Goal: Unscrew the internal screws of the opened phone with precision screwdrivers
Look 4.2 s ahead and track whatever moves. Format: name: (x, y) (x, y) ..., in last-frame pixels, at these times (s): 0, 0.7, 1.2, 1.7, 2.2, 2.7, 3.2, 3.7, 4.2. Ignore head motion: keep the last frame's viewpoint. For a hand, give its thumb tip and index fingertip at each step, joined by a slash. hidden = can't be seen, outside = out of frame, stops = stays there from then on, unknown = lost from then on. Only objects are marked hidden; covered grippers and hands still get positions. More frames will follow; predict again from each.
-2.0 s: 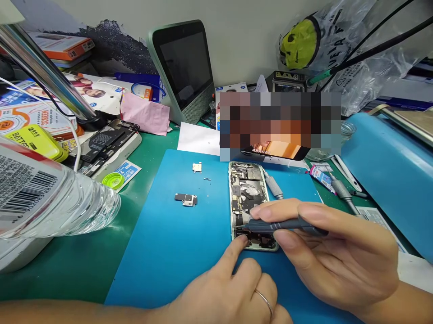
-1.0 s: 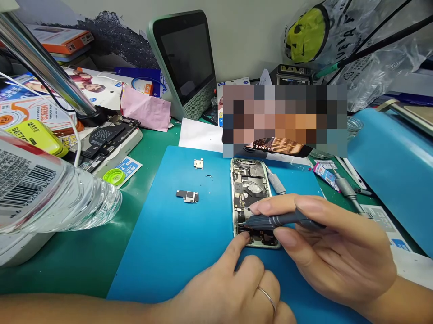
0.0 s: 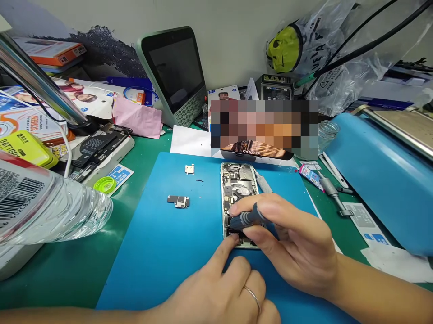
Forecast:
dark gray precision screwdriver: (248, 219) (243, 226) (245, 223) (246, 227) (242, 223) (241, 223) (243, 224) (241, 228) (245, 223)
left hand: (268, 297)/(250, 310) (283, 318)/(250, 308) (271, 300)/(252, 305) (262, 291)/(251, 313) (270, 300)/(252, 312) (269, 301)/(250, 313) (284, 315)/(251, 308) (268, 299)/(250, 312) (268, 299)/(249, 313)
right hand: (252, 231)/(264, 206) (260, 235)/(248, 219) (281, 252)/(252, 218) (265, 235)/(250, 221) (255, 232)/(252, 218) (253, 228)/(248, 217) (256, 233)/(253, 218) (250, 237)/(249, 224) (256, 229)/(268, 214)

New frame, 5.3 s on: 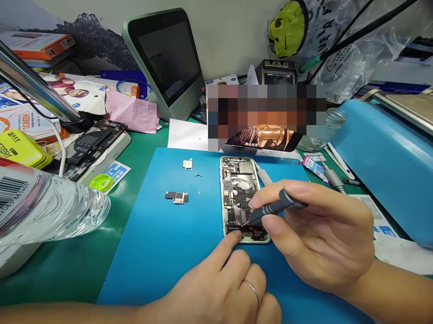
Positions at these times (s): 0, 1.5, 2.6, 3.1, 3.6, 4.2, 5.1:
dark gray precision screwdriver: (269, 209) (272, 205) (274, 212) (275, 219) (291, 195) (290, 207) (339, 213)
left hand: (273, 296)/(253, 307) (259, 276)/(249, 300) outside/(250, 297) outside/(250, 296) outside/(250, 300) (290, 318)/(248, 299) (277, 291)/(249, 300)
right hand: (266, 214)/(286, 186) (267, 211)/(296, 174) (267, 218)/(296, 191) (269, 225)/(312, 209) (278, 201)/(317, 159) (272, 211)/(299, 153) (408, 217)/(324, 244)

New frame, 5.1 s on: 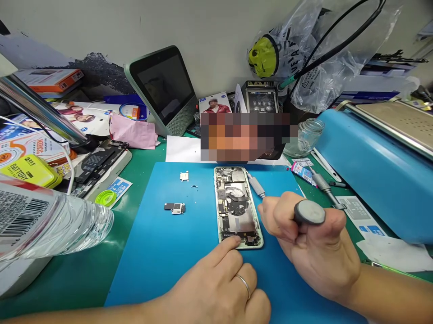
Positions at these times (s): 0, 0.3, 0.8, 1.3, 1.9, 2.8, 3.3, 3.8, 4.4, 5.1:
dark gray precision screwdriver: (302, 213) (311, 225) (307, 236) (310, 254) (296, 242) (291, 235) (294, 242) (289, 292) (287, 217) (291, 193)
left hand: (267, 293)/(245, 305) (286, 319)/(245, 304) (257, 281)/(243, 302) (264, 289)/(245, 301) outside/(249, 302) outside/(246, 304) outside/(246, 303) outside/(258, 294) outside/(249, 309) outside/(249, 313)
right hand: (336, 213)/(297, 242) (281, 211)/(299, 244) (263, 217)/(301, 249) (260, 229)/(301, 258) (265, 258)/(295, 255) (248, 218)/(287, 249) (248, 222)/(288, 252) (244, 251)/(284, 289) (296, 207)/(271, 207) (292, 190)/(274, 195)

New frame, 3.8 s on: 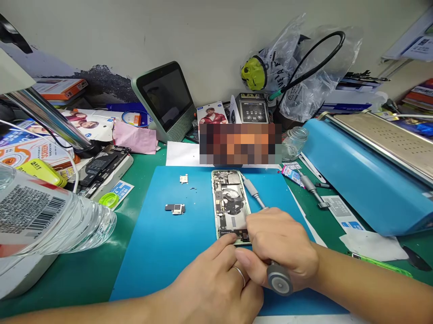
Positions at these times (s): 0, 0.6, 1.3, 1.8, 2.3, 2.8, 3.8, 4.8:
dark gray precision screwdriver: (275, 270) (274, 210) (280, 192) (280, 190) (273, 191) (267, 190) stops
light gray precision screwdriver: (252, 189) (252, 189) (252, 189) (252, 189) (252, 189) (252, 189) (294, 189) (417, 267)
left hand: outside/(253, 286) outside/(245, 299) outside/(245, 302) outside/(244, 301) outside/(245, 301) outside/(246, 299) outside/(245, 300) outside/(248, 313)
right hand: (239, 243)/(273, 272) (283, 203)/(262, 204) (282, 190)/(266, 195) (285, 189)/(264, 191) (279, 189)/(264, 191) (277, 196)/(263, 191) (328, 190)/(309, 186) (368, 268)/(357, 250)

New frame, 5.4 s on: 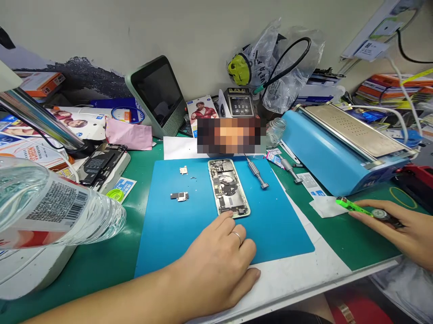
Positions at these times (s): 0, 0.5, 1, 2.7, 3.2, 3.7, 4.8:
light gray precision screwdriver: (387, 217) (356, 213) (309, 206) (295, 193) (285, 205) (274, 217) (263, 209)
black and silver phone speaker module: (179, 196) (179, 196) (179, 196) (180, 193) (202, 209) (207, 213) (237, 209)
green utility knife: (354, 208) (345, 206) stops
left hand: (260, 271)/(242, 262) (260, 268)/(243, 260) (263, 269)/(244, 259) (181, 196)/(178, 193) (201, 215)/(200, 207) (204, 219)/(210, 206) (226, 195)/(235, 196)

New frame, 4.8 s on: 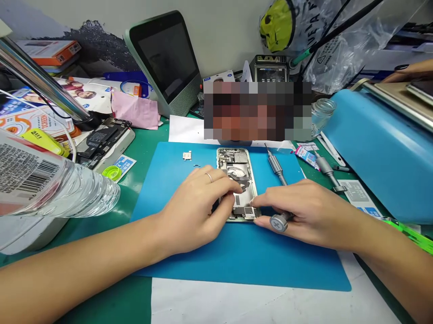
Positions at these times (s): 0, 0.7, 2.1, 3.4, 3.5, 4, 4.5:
light gray precision screwdriver: (281, 220) (277, 217) (271, 221) (277, 196) (278, 193) (284, 177) (295, 168)
black and silver phone speaker module: (245, 212) (248, 213) (250, 209) (254, 207) (255, 207) (259, 208) (260, 209)
left hand: (233, 194)/(244, 197) (237, 205)/(240, 211) (239, 220)/(247, 225) (240, 222)/(240, 232) (241, 223)/(241, 233) (243, 229)/(260, 222) (243, 229)/(262, 221)
right hand: (260, 218)/(253, 211) (265, 218)/(253, 210) (259, 208)/(256, 217) (270, 187)/(263, 195) (273, 186)/(265, 193) (285, 175)/(273, 177) (285, 164)/(278, 171)

